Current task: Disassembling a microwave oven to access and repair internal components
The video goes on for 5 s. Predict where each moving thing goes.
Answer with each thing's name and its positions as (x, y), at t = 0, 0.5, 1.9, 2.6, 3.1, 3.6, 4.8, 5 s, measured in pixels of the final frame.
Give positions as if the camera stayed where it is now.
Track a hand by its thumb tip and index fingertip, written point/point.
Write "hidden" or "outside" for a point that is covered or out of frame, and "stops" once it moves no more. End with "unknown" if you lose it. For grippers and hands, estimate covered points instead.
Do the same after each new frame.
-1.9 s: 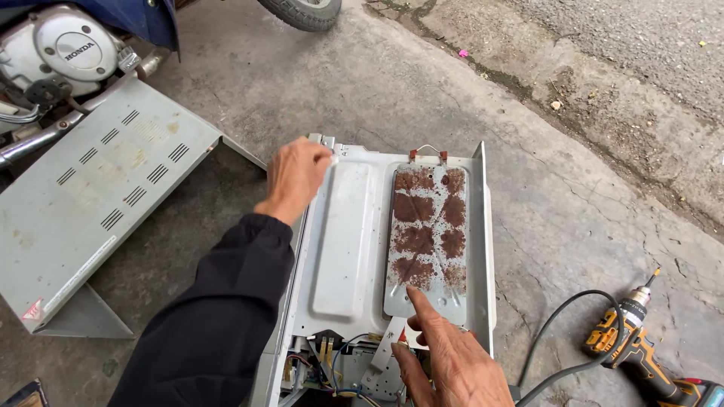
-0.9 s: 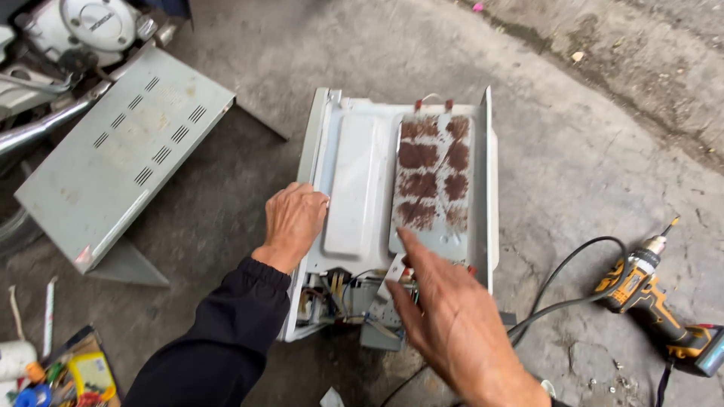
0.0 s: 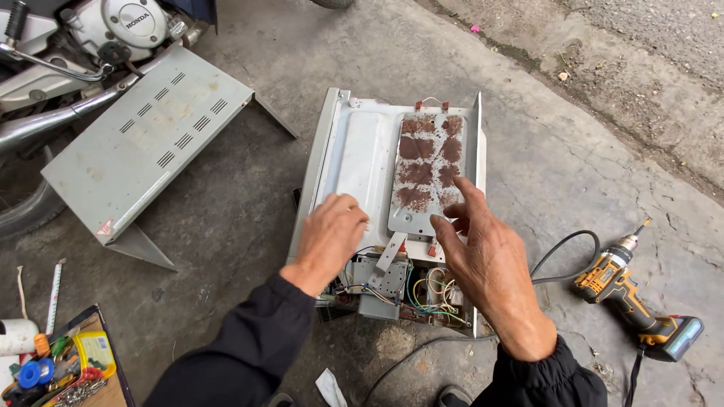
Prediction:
small white tissue wad: (366, 223) (381, 212) (389, 112) (376, 114) (378, 111) (389, 112) (353, 119) (353, 126)
left hand: (365, 227)/(363, 223) (378, 214)/(374, 210) (384, 106)/(386, 112) (367, 112)/(369, 116) (381, 119)/(388, 106) (295, 216)/(290, 193) (304, 218)/(298, 193) (304, 217)/(299, 192)
right hand: (435, 223)/(453, 179) (430, 233)/(449, 188) (431, 238)/(449, 192) (432, 240)/(449, 194) (407, 219)/(416, 185) (396, 113)/(390, 111) (353, 120)/(346, 126) (344, 128)/(345, 132)

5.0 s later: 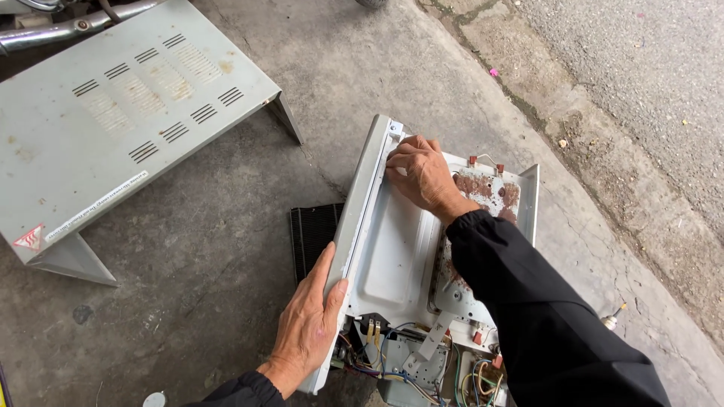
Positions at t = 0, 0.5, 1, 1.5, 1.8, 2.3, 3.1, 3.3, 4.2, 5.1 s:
small white tissue wad: (398, 170) (396, 164) (389, 225) (382, 252) (377, 269) (370, 298) (363, 302) (355, 313) (362, 308) (422, 301)
right hand: (387, 170)/(387, 174) (395, 167)/(388, 160) (384, 224)/(380, 226) (362, 298)/(360, 295) (386, 312)/(387, 314) (372, 301)/(373, 300) (367, 298)/(371, 311) (358, 308)/(361, 314) (377, 308)/(371, 313) (435, 305)/(426, 303)

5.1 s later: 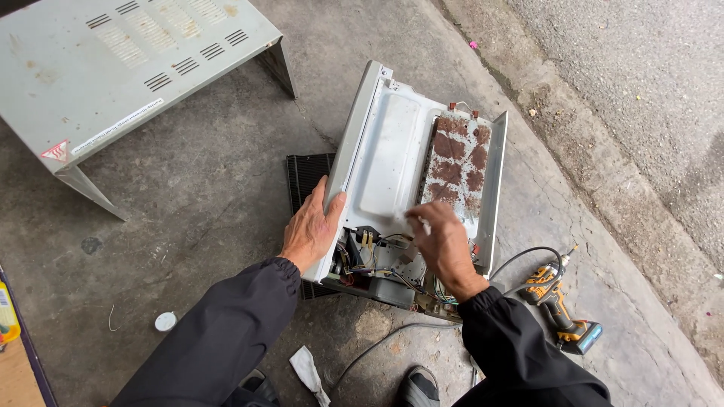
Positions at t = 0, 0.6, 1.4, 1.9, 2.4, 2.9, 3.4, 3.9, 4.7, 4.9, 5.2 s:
small white tissue wad: (404, 217) (382, 204) (401, 100) (390, 97) (386, 107) (363, 187) (368, 212) (382, 203) (393, 94) (382, 93) (382, 95)
right hand: (415, 220)/(407, 219) (389, 208)/(384, 204) (410, 98)/(400, 100) (400, 98)/(392, 104) (394, 108)/(386, 111) (371, 190)/(366, 195) (381, 217)/(375, 222) (388, 212)/(381, 208) (400, 91)/(392, 97) (385, 89)/(380, 94) (384, 94)/(380, 103)

